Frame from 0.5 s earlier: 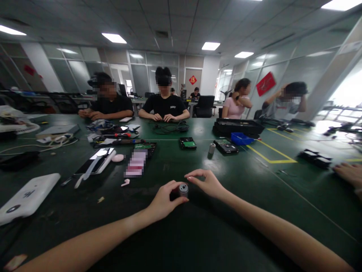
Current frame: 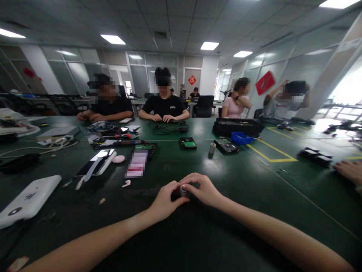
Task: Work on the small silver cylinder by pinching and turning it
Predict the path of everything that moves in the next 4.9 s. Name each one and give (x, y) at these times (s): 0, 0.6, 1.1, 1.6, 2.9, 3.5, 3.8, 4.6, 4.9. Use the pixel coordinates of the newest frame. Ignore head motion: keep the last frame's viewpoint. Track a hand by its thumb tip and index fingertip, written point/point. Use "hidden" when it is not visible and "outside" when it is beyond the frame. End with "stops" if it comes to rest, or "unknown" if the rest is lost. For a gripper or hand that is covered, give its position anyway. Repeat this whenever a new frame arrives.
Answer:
left hand: (188, 199)/(186, 194) (188, 199)/(189, 189) (188, 199)/(188, 191) (189, 200)/(190, 186) (185, 199)/(185, 176) (189, 190)/(188, 186) (189, 188)/(189, 178) (164, 179)/(162, 177) (182, 180)/(174, 179)
right hand: (183, 187)/(179, 186) (188, 187)/(185, 179) (184, 186)/(185, 184) (204, 178)/(210, 178) (189, 184)/(191, 179) (183, 199)/(182, 189) stops

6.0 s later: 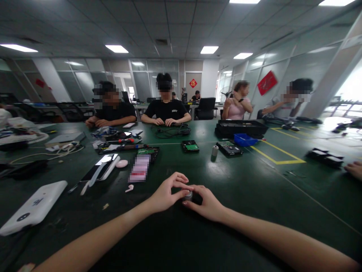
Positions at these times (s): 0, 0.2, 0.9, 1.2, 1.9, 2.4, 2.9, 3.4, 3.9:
left hand: (189, 192)/(192, 190) (189, 192)/(188, 190) (173, 178)/(169, 177) (171, 182)/(169, 179) (190, 191)/(184, 189) (190, 194)/(190, 184) (191, 192)/(189, 184) (166, 176)/(163, 175) (187, 186)/(183, 182)

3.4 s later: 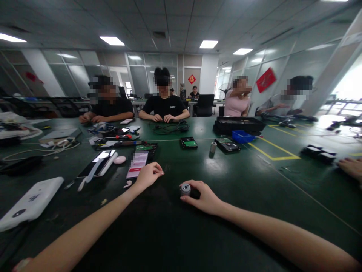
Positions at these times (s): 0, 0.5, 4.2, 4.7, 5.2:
left hand: (164, 172)/(161, 171) (185, 181)/(181, 177) (171, 218)/(174, 195) (189, 196)/(190, 185) (189, 197)/(190, 182)
right hand: (183, 199)/(181, 188) (183, 199)/(182, 188) (189, 186)/(186, 181) (193, 176)/(195, 176) (203, 177)/(209, 178)

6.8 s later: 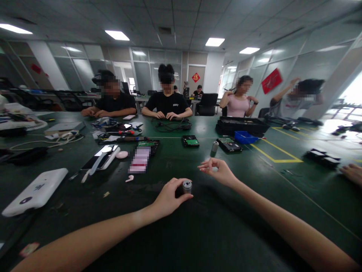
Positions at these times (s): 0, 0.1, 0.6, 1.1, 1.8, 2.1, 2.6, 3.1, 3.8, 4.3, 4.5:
right hand: (201, 170)/(210, 171) (204, 172)/(213, 173) (197, 173)/(207, 176) (188, 181)/(197, 183) (207, 171)/(216, 172) (206, 175)/(217, 175) (188, 183)/(202, 185) (187, 184)/(201, 186) (193, 177)/(202, 177) (206, 169)/(217, 170) (208, 177)/(218, 176)

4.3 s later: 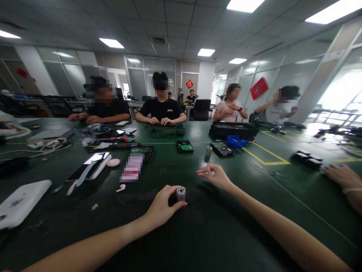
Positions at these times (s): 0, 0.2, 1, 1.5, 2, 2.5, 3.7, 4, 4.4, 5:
right hand: (199, 174)/(210, 175) (201, 183)/(212, 182) (180, 192)/(194, 191) (179, 193)/(189, 190) (202, 181)/(211, 180) (181, 187)/(193, 189) (201, 174)/(211, 175) (202, 182)/(210, 181) (188, 184)/(199, 185) (184, 183)/(193, 182)

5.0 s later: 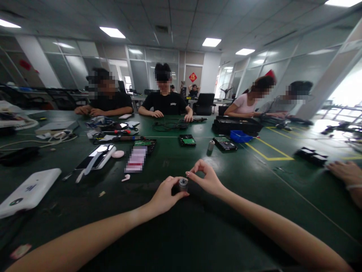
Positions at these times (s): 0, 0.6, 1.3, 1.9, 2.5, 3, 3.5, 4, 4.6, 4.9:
right hand: (188, 174)/(196, 173) (202, 166)/(211, 167) (189, 176)/(199, 178) (187, 177)/(194, 175) (207, 167)/(216, 168) (200, 168)/(202, 166) (183, 181)/(185, 178) (182, 182)/(184, 177) (205, 169)/(212, 170) (198, 168)/(206, 169)

